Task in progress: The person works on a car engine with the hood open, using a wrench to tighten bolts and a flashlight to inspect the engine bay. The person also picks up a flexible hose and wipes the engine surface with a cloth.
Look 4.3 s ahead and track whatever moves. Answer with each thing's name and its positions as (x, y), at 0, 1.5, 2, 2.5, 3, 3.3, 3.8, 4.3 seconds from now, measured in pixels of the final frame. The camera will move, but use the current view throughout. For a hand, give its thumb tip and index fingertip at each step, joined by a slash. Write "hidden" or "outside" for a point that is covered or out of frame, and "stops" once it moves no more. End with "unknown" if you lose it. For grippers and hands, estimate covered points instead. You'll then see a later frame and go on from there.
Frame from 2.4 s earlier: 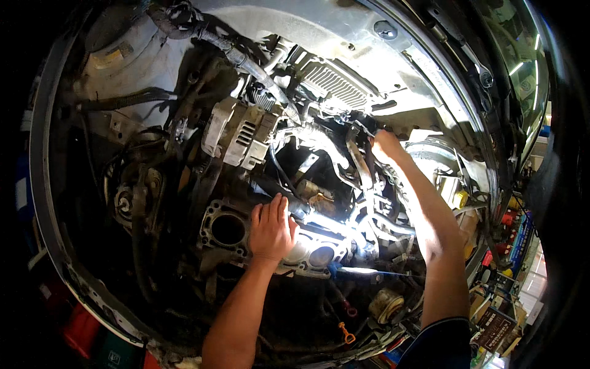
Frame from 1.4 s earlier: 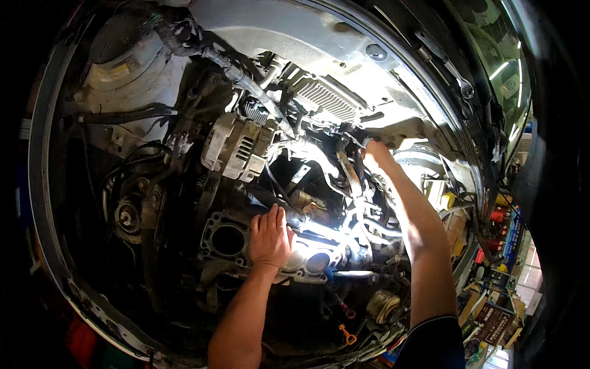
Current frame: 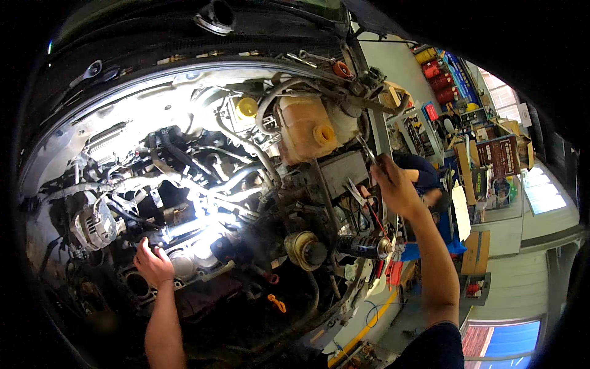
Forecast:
silver pliers: (368, 152) (356, 163) (356, 163) hidden hidden hidden hidden hidden
right hand: (372, 170)/(377, 164) (369, 289)/(371, 288) (379, 304)/(386, 296) (161, 147)/(170, 152) (164, 139)/(171, 142) (162, 137)/(168, 141) stops

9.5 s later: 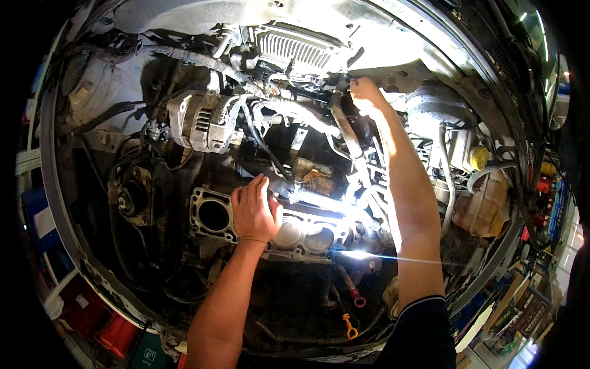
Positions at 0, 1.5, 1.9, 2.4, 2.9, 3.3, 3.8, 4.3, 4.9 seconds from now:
small gray piece of sandpaper: hidden hidden (343, 95) (347, 83) hidden hidden hidden hidden hidden

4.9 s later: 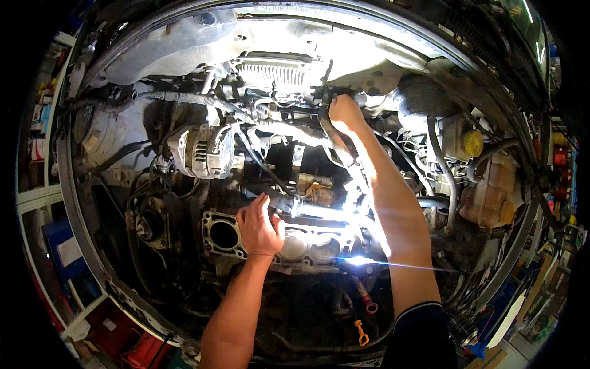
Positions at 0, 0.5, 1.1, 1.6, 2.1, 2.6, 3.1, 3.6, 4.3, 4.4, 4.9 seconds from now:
small gray piece of sandpaper: hidden hidden hidden (335, 100) (333, 98) (330, 98) (328, 99) (331, 97) (337, 94) (328, 94) (338, 230)
right hand: (331, 101)/(335, 110) (327, 105)/(332, 114) (336, 121)/(339, 121) (335, 102)/(334, 112) (333, 100)/(332, 109) (329, 99)/(327, 110) (327, 96)/(324, 107) (330, 93)/(326, 106) (337, 90)/(333, 102) (327, 92)/(327, 103) (313, 106)/(319, 107)

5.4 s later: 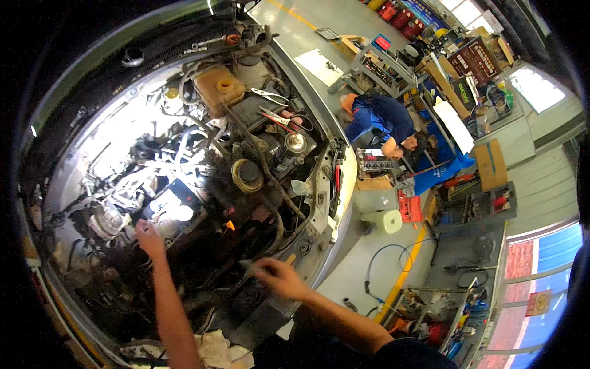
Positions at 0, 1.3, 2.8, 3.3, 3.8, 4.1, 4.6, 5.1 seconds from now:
long screwdriver with dark handle: hidden hidden hidden (52, 173) (30, 161) (100, 144) (155, 149) (152, 150)
left hand: (148, 223)/(141, 220) (282, 327)/(274, 328) (209, 302)/(203, 301) (226, 307)/(221, 307) (220, 305)/(214, 305) (215, 306)/(209, 306) (145, 221)/(135, 220) (149, 220)/(141, 216)
right hand: (257, 274)/(255, 268) (301, 164)/(299, 158) (97, 216)/(95, 199) (57, 169)/(52, 162) unknown

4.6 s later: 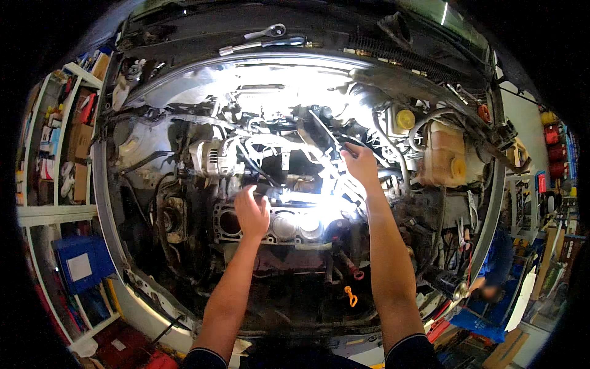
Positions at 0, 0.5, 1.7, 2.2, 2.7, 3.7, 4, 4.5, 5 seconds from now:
long screwdriver with dark handle: (336, 139) (330, 134) (328, 132) (329, 129) (328, 125) (322, 111) (321, 108) (293, 126) (314, 123)
left hand: (265, 197)/(254, 187) (268, 197)/(263, 186) (271, 197)/(264, 185) stops
right hand: (342, 151)/(347, 144) (339, 147)/(341, 137) (333, 151)/(336, 136) (340, 147)/(340, 135) (337, 134)/(336, 133) (295, 122)/(297, 120) (325, 110)/(331, 107) (277, 160)/(293, 138) (321, 140)/(328, 132)

